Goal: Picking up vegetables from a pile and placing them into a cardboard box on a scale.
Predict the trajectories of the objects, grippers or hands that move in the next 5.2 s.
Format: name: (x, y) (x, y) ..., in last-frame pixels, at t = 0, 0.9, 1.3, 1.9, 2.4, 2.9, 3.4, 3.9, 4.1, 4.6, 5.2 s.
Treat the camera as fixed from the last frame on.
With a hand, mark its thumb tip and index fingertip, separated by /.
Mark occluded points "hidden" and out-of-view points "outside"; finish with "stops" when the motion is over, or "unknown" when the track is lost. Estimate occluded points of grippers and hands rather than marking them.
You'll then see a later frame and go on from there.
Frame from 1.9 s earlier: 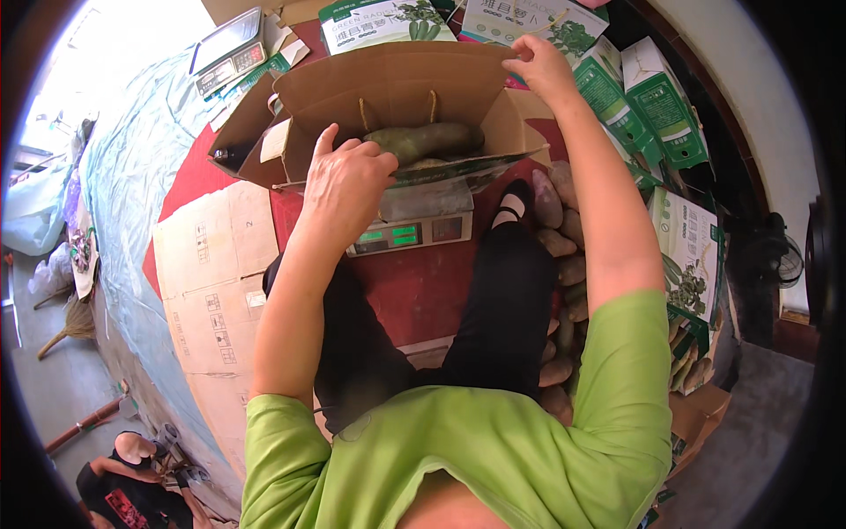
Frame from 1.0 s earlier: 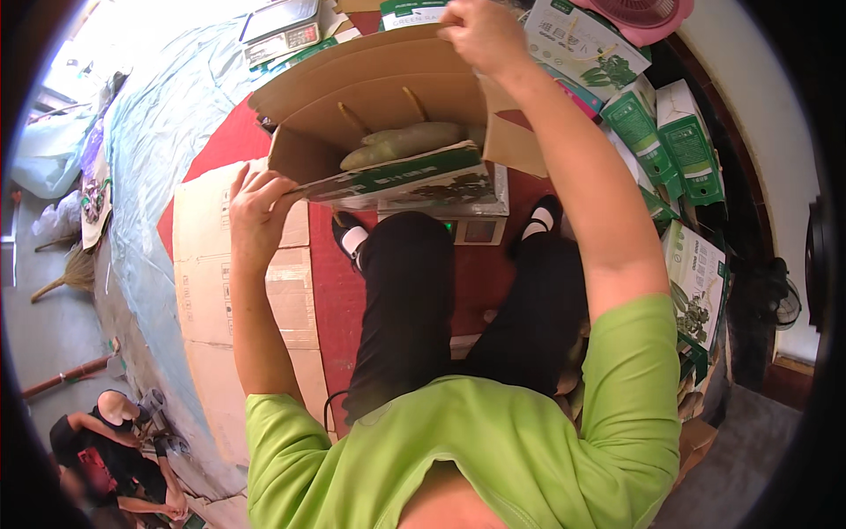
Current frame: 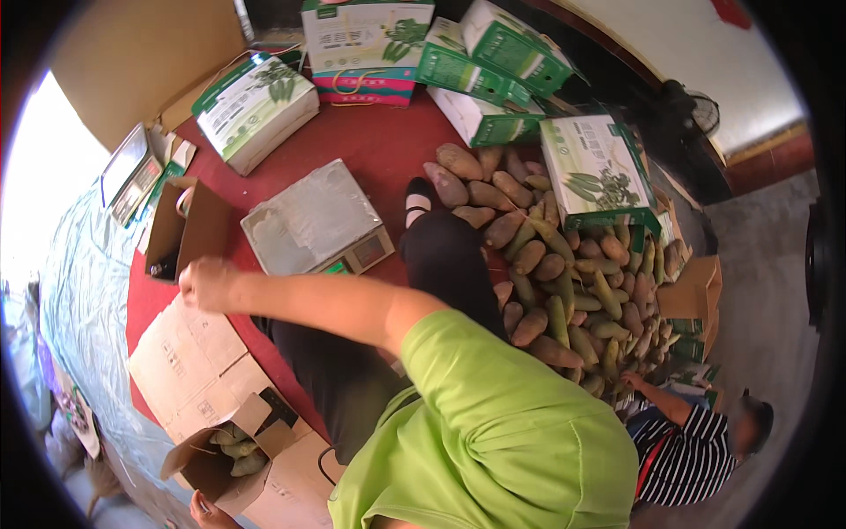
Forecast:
green and white cardboard produce box: (595, 172) (573, 162) (594, 168) (615, 172) (579, 153) (338, 61) (304, 155) (343, 167) (350, 181) (358, 184) (361, 191)
left hand: (201, 493)/(198, 490) (307, 236)/(309, 230) (305, 250)/(306, 245) (318, 241)/(317, 236) (315, 227)/(313, 221) (254, 200)/(227, 162) (269, 232)/(257, 198) (251, 224)/(253, 215) (258, 244)/(261, 228) stops
right hand: (191, 302)/(193, 299) (644, 220)/(661, 225) (640, 229)/(650, 228) (686, 178)/(687, 170) (661, 79)/(655, 68) (434, 32)/(426, 16) (444, 147)/(433, 128) (470, 160)/(463, 145) (499, 226)/(494, 221) (528, 326)/(534, 318) (515, 349)/(513, 336)

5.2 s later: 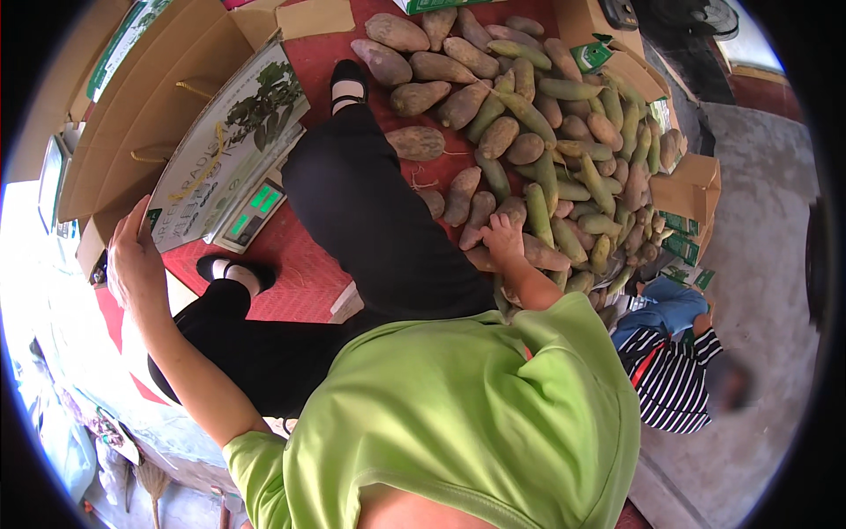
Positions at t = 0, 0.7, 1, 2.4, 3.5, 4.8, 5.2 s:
green and white cardboard produce box: (198, 132) (177, 151) (180, 151) (187, 151) (180, 162) (184, 152) (182, 160)
brown sweet potato: (509, 216) (518, 185) (462, 27) hidden hidden hidden hidden
long brown sweet potato: (542, 254) (542, 254) (542, 254) (515, 239) outside hidden hidden
left hand: (140, 221)/(143, 198) (147, 229)/(150, 204) (146, 226)/(152, 204) (138, 230)/(139, 215) (144, 224)/(150, 204) stops
right hand: (491, 247)/(487, 233) (528, 176)/(539, 160) (522, 32)/(532, 10) (517, 250)/(518, 219) outside (514, 225)/(518, 195) (515, 191)/(523, 165)

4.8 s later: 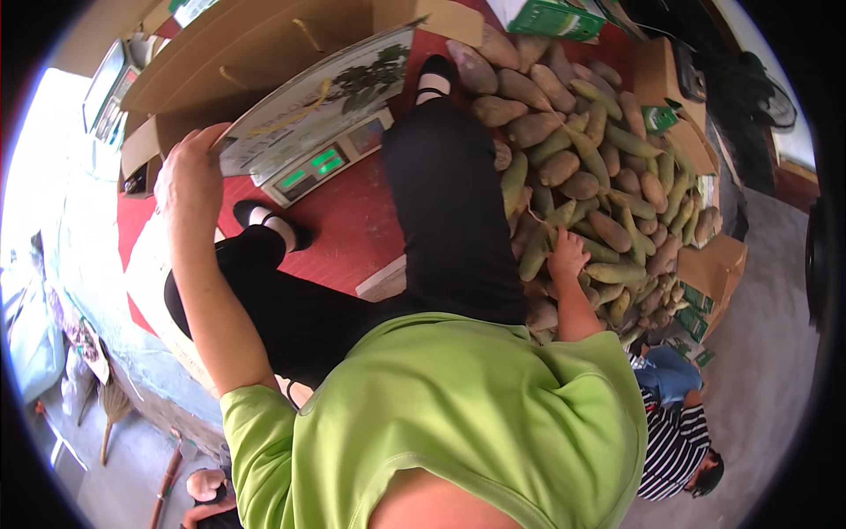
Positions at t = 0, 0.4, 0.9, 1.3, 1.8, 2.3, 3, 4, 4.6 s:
pale green radish: (560, 218) (567, 212) (602, 2) (290, 50) (268, 94) (268, 94) (268, 94) (268, 94) hidden
long green radish: (535, 251) (535, 251) (535, 251) (535, 251) (535, 251) (548, 243) (534, 225) (295, 12) (278, 79)
right hand: (551, 256)/(561, 229) (561, 225)/(575, 202) (604, 6)/outside outside (517, 112)/(518, 105) (537, 230)/(561, 216) (525, 216)/(548, 197) outside (535, 137)/(535, 133)

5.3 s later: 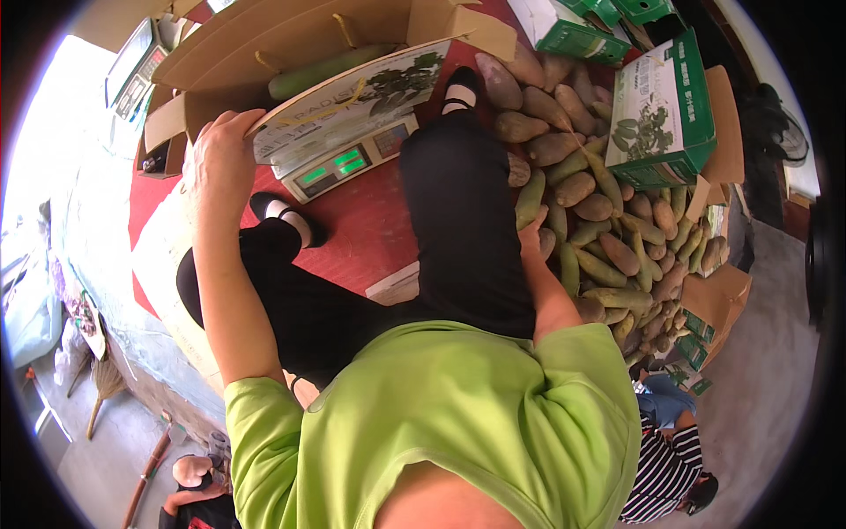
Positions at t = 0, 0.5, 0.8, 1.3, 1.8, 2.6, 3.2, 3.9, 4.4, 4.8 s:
long green radish: (530, 198) (545, 202) (562, 200) (551, 26) hidden hidden hidden (291, 94) stops
brown sweet potato: hidden hidden hidden hidden hidden hidden (532, 247) (559, 158) outside hidden
right hand: (503, 229)/(546, 213) (554, 225)/(548, 230) (584, 227)/(577, 230) (634, 101)/(617, 86) (541, 49)/(532, 34) (509, 259)/(507, 265) (524, 250)/(543, 228) (560, 171)/(593, 145) outside (544, 106)/(546, 99)

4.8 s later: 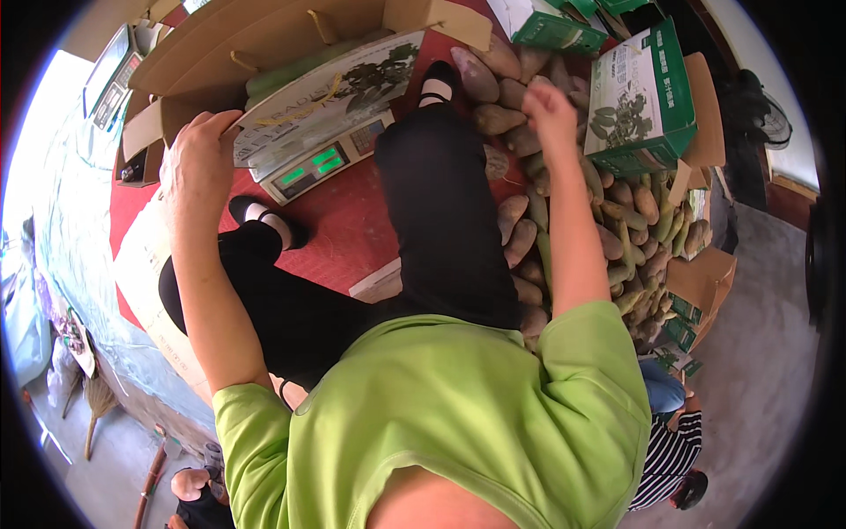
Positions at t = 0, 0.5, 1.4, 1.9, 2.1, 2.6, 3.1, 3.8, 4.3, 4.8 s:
green and white cardboard produce box: (291, 79) (282, 83) (299, 80) (304, 74) (298, 76) (292, 71) (286, 71) (291, 76) (287, 79) (298, 59)
large brown sweet potato: hidden hidden hidden hidden hidden outside (289, 36) (268, 62) stops
left hand: (232, 127)/(235, 113) (222, 130)/(226, 116) (241, 121)/(231, 98) (237, 109)/(222, 86) (244, 124)/(233, 108) (258, 135)/(248, 132) (252, 124)/(243, 111) (230, 107)/(216, 72) (231, 104)/(216, 65) (236, 109)/(233, 103)
right hand: (525, 98)/(527, 91) (497, 232)/(498, 241) (499, 220)/(499, 227) (508, 223)/(507, 226) (514, 210)/(514, 213) (503, 17)/outside outside outside outside outside

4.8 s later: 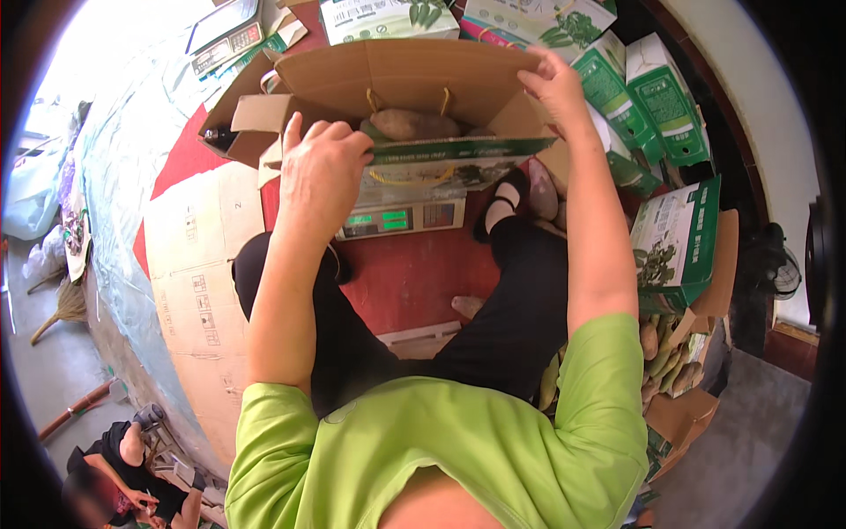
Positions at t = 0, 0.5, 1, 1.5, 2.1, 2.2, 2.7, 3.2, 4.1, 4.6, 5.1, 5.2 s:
green and white cardboard produce box: (412, 126) (392, 126) (286, 149) (181, 307) (205, 365) (196, 362) stops
small brown cardboard box holding a bottle and jar: (235, 119) (235, 119) (235, 119) (235, 119) (235, 119) (235, 119) (235, 119) (235, 119) (237, 100) (236, 101) (242, 110) (242, 110)
left hand: (365, 154)/(363, 147) (345, 167)/(349, 164) (197, 217)/(195, 215) (153, 370)/(155, 370) (180, 410)/(182, 403) (170, 398)/(170, 390) (260, 220)/(257, 208) (258, 194)/(256, 196) (219, 139)/(219, 128) (205, 133)/(212, 130) (303, 280)/(301, 276) (303, 285)/(303, 282)
right hand: (521, 66)/(529, 53) (512, 70)/(512, 69) (330, 32)/(336, 22) (194, 259)/(200, 248) (275, 192)/(280, 189) (333, 160)/(335, 160) (458, 181)/(455, 176) (457, 198)/(449, 183) (449, 213)/(437, 192) (445, 213)/(432, 192) (461, 215)/(444, 193) (462, 216)/(445, 194)

